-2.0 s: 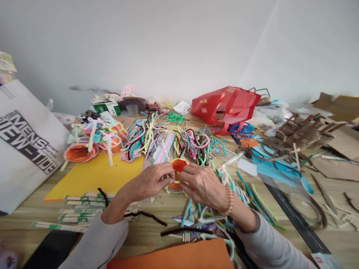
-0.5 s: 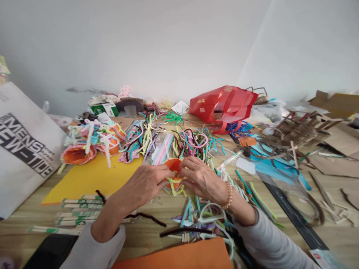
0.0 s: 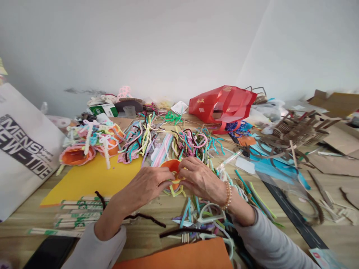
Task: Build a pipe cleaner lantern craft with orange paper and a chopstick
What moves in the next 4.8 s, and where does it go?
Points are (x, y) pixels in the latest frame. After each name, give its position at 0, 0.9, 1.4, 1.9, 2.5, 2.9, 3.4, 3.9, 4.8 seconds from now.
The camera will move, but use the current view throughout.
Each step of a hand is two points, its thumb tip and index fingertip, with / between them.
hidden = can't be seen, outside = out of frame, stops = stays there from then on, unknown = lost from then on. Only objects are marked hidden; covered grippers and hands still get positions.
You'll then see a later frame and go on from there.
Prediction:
orange paper lantern with yellow pipe cleaner frame: (173, 176) (171, 171) (171, 170) (179, 186) (177, 191) (178, 194) (178, 195) (179, 195) (172, 197)
left hand: (174, 182)/(175, 186) (161, 170)/(162, 172) (155, 167)/(155, 166) (164, 176)/(164, 176) (172, 186)/(169, 182) (174, 189)/(171, 185) (174, 184)/(170, 184) (174, 183)/(170, 184) (158, 181)/(155, 180)
right hand: (178, 182)/(180, 182) (191, 166)/(187, 162) (192, 163)/(189, 164) (182, 182)/(175, 168) (182, 181)/(179, 182) (184, 184)/(180, 187) (184, 189)/(181, 184) (183, 188)/(181, 186) (196, 169)/(185, 167)

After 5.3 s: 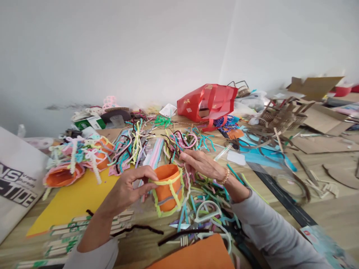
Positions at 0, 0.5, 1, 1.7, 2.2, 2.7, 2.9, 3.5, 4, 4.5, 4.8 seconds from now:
orange paper lantern with yellow pipe cleaner frame: (168, 190) (161, 184) (167, 178) (172, 173) (177, 179) (173, 185) (171, 185) stops
left hand: (158, 184)/(157, 185) (149, 186)/(149, 186) unknown
right hand: (181, 157)/(181, 167) (179, 159)/(182, 171) (180, 156)/(186, 169) (176, 165)/(180, 170) (180, 168)/(181, 172) (175, 172)/(176, 174) (173, 172)/(173, 172) (171, 171)/(172, 173) (170, 171)/(168, 167) (168, 173)/(168, 173) (169, 172)/(168, 172)

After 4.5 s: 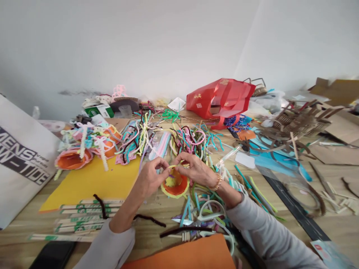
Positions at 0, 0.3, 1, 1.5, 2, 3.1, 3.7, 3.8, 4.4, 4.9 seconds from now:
left hand: (170, 169)/(169, 172) (167, 169)/(169, 169) (170, 165)/(169, 164) (171, 167)/(175, 161) (174, 171)/(176, 168) (175, 169)/(173, 169) (173, 167)/(172, 166) stops
right hand: (175, 169)/(175, 168) (177, 168)/(176, 168) (177, 170)/(179, 168) (176, 167)/(180, 169) (177, 177)/(178, 172) (175, 172)/(178, 172) (179, 168)/(179, 170) stops

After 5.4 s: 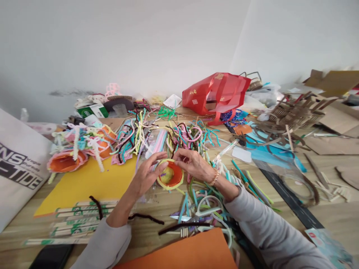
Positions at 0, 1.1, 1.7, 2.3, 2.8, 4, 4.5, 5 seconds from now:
orange paper lantern with yellow pipe cleaner frame: (170, 175) (174, 172) (173, 173) (176, 170) (104, 144) (166, 168) (149, 168) (167, 178)
left hand: (167, 165)/(168, 155) (172, 199)/(172, 155) (174, 184)/(171, 154) (175, 187)/(169, 152) (105, 160)/(119, 136) (154, 166)/(170, 162) (139, 165)/(152, 157) (154, 174)/(169, 173)
right hand: (175, 162)/(175, 164) (177, 162)/(178, 166) (177, 161)/(177, 163) (179, 159)/(179, 149) (179, 160)/(174, 147) (190, 174)/(190, 179) (187, 173)/(186, 179) unknown

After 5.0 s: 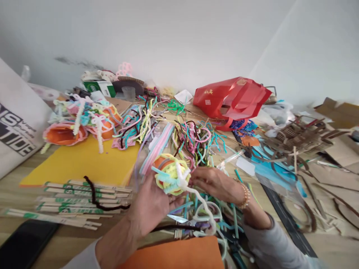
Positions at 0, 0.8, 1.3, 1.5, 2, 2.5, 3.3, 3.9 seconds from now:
orange paper lantern with yellow pipe cleaner frame: (171, 175) (176, 179) (173, 181) (173, 178) (175, 167) (178, 168) stops
left hand: (160, 168)/(175, 170) (163, 170)/(181, 176) (158, 170)/(180, 180) (157, 168)/(180, 182) (169, 174)/(179, 185) (165, 184)/(161, 177) (165, 177)/(163, 175) (171, 182)/(166, 193)

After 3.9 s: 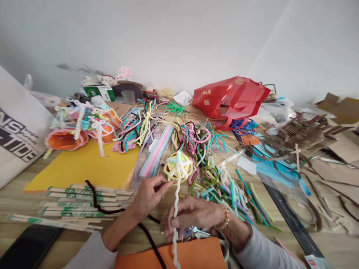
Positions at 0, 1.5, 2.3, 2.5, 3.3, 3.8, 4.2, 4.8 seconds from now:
wooden chopsticks in green-printed wrapper: (54, 223) (54, 223) (66, 220) (76, 219) (87, 168) (202, 232) (202, 200) (202, 193)
left hand: (172, 183)/(166, 194) (166, 190)/(167, 201) outside outside outside (215, 228)/(230, 241) (203, 203)/(207, 221) (200, 200)/(201, 216)
right hand: (172, 226)/(170, 238) outside (102, 225)/(100, 225) (117, 214)/(117, 213) (181, 180)/(181, 187) (240, 198)/(241, 204) (214, 183)/(214, 192) (205, 186)/(201, 194)

